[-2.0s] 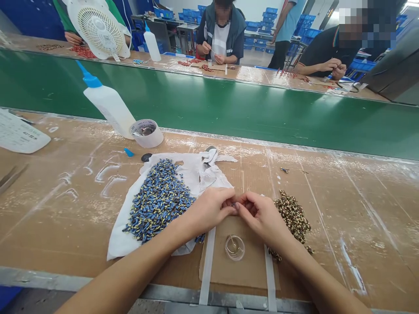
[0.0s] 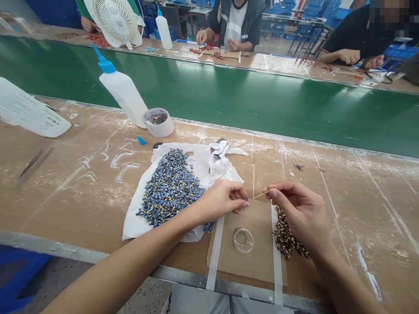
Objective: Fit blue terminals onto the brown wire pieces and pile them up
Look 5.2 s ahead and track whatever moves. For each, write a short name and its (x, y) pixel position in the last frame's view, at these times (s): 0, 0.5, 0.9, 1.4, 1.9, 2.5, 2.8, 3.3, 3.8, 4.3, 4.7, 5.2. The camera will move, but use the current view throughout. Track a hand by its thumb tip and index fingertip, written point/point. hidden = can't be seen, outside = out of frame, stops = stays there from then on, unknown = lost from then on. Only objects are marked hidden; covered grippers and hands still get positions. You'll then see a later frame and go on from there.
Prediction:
thin wooden glue stick: (261, 194) (255, 195) (254, 196) (253, 197) (255, 198) (243, 234) stops
small brown wire piece: hidden hidden hidden hidden hidden hidden (292, 187) (288, 178) (264, 192) (254, 193) (254, 194) (252, 199)
left hand: (250, 205)/(247, 204) (250, 206)/(246, 205) (251, 206)/(247, 205) (249, 207)/(247, 208) (248, 206)/(246, 207) (248, 204)/(245, 204) (250, 203)/(246, 203) (248, 199)/(247, 199) (249, 199)/(251, 198) (247, 197)/(252, 199) (246, 195)/(249, 200) (242, 200)/(244, 207)
right hand: (271, 193)/(270, 192) (264, 195)/(262, 193) (261, 196)/(260, 195) (260, 199)/(259, 199) (265, 203)/(262, 203) (288, 193)/(282, 191) (296, 188)/(297, 191) (291, 180)/(286, 179) (266, 195)/(264, 188) (258, 197)/(256, 194) (256, 198)/(256, 200) (253, 203)/(256, 207)

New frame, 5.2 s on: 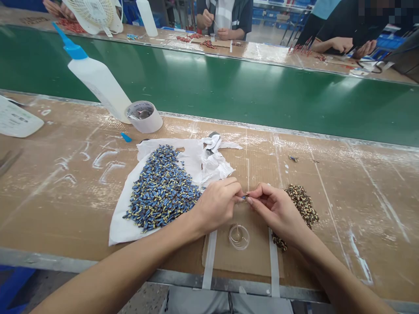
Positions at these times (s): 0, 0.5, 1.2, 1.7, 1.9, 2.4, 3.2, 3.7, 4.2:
small blue terminal: (243, 198) (243, 201) (245, 192) (242, 197) (244, 198) (279, 167) hidden hidden hidden
small brown wire piece: (247, 195) (247, 199) (249, 189) (246, 194) (247, 194) (285, 165) hidden hidden hidden
small blue terminal: hidden hidden hidden hidden hidden hidden hidden (223, 180) (235, 183)
left hand: (237, 197)/(239, 203) (238, 199)/(239, 205) (242, 195)/(240, 203) (236, 199)/(235, 208) (232, 202)/(237, 208) (207, 174)/(204, 182) (201, 173)/(200, 177) (222, 184)/(228, 183) (231, 186)/(238, 189)
right hand: (248, 200)/(251, 203) (248, 201)/(251, 205) (252, 193)/(250, 191) (247, 197)/(249, 204) (246, 198)/(250, 205) (283, 172)/(283, 174) (307, 160)/(305, 159) (268, 187)/(262, 191) (237, 230)/(237, 233)

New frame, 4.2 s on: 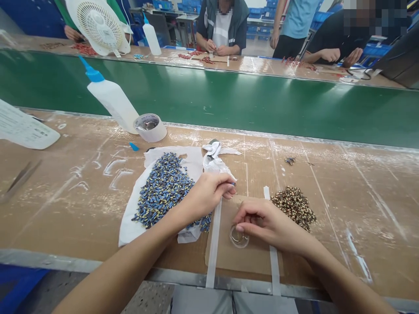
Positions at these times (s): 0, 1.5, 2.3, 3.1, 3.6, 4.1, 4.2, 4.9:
thin wooden glue stick: (238, 232) (251, 195) (259, 198) (240, 231) stops
small blue terminal: (234, 185) (245, 201) (244, 203) (244, 200) (242, 198) (242, 197) (242, 197) (244, 194)
small brown wire piece: hidden hidden hidden hidden hidden hidden (282, 183) (264, 183)
left hand: (231, 188)/(237, 191) (246, 207)/(249, 208) (246, 207)/(250, 206) (243, 202)/(245, 202) (242, 200)/(244, 201) (241, 199)/(243, 201) (242, 199)/(243, 201) (242, 196)/(248, 195)
right hand: (237, 228)/(237, 231) (258, 194)/(257, 193) (266, 198)/(266, 196) (292, 184)/(287, 186) (293, 186)/(288, 187) (289, 185)/(285, 185) (286, 184)/(283, 185) (267, 186)/(264, 183)

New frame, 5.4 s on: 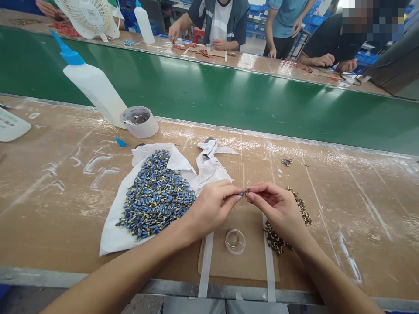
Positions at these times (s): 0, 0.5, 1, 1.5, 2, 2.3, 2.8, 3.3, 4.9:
small blue terminal: (242, 194) (239, 195) (239, 201) (237, 205) (240, 199) (241, 198) (239, 204) (239, 199) hidden
small brown wire piece: (247, 191) (244, 193) (243, 199) (240, 202) (244, 196) (245, 195) (243, 200) (244, 197) hidden
left hand: (239, 197)/(245, 196) (237, 197)/(237, 199) (235, 198)/(234, 206) (232, 204)/(233, 213) (237, 199)/(236, 208) (238, 200)/(235, 209) (234, 207)/(236, 215) (232, 197)/(234, 201) (228, 192)/(235, 194)
right hand: (249, 197)/(247, 195) (246, 198)/(246, 199) (245, 203)/(247, 208) (243, 205)/(247, 211) (248, 199)/(248, 200) (248, 198)/(247, 200) (243, 204)/(246, 210) (248, 198)/(249, 204) (238, 239)/(238, 238)

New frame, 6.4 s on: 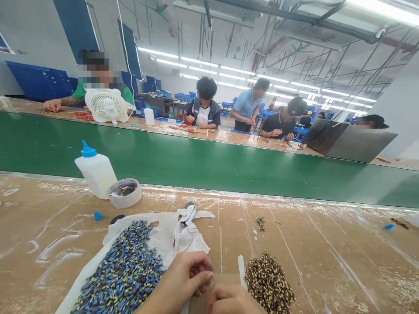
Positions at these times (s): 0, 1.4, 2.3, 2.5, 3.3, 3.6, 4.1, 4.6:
thin wooden glue stick: hidden (229, 275) (227, 280) (233, 297) outside stops
small blue terminal: (212, 274) (221, 284) (220, 289) (219, 293) (221, 289) stops
small brown wire piece: hidden hidden hidden hidden hidden (257, 264) (255, 251) (252, 250)
left hand: (214, 277)/(214, 279) (223, 296)/(224, 298) (221, 298)/(223, 299) (221, 298)/(223, 300) (223, 296)/(222, 296) stops
right hand: outside (234, 274)/(231, 276) (234, 280)/(230, 283) (235, 300)/(232, 307) (262, 261)/(260, 263) (262, 264)/(261, 268) (259, 254)/(261, 255) (255, 252)/(251, 247)

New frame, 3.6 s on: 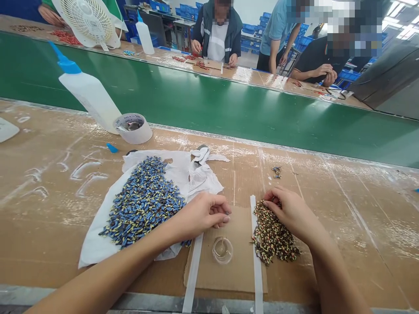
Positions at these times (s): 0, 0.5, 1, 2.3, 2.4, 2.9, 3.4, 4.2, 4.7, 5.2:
small blue terminal: (229, 215) (228, 216) (229, 215) (230, 206) (230, 206) (228, 212) (228, 213) (230, 212) (228, 214) (230, 210)
small brown wire piece: (263, 201) (265, 192) (263, 190) (233, 205) (234, 205) (231, 211) (231, 210) (235, 211) (231, 212) (233, 206)
left hand: (230, 221)/(229, 220) (229, 219)/(228, 219) (230, 219)/(228, 219) (228, 205)/(227, 208) (229, 205)/(225, 208) (223, 211)/(223, 218) (224, 213)/(223, 220) (226, 213)/(224, 226) (223, 217)/(220, 229) (227, 213)/(222, 226)
right hand: (268, 202)/(267, 205) (269, 194)/(271, 195) (267, 192)/(262, 188) (236, 209)/(236, 210) (236, 209)/(236, 212) (234, 215)/(237, 222) (233, 215)/(235, 220) (237, 213)/(240, 220) (234, 215)/(237, 221) (234, 210)/(236, 216)

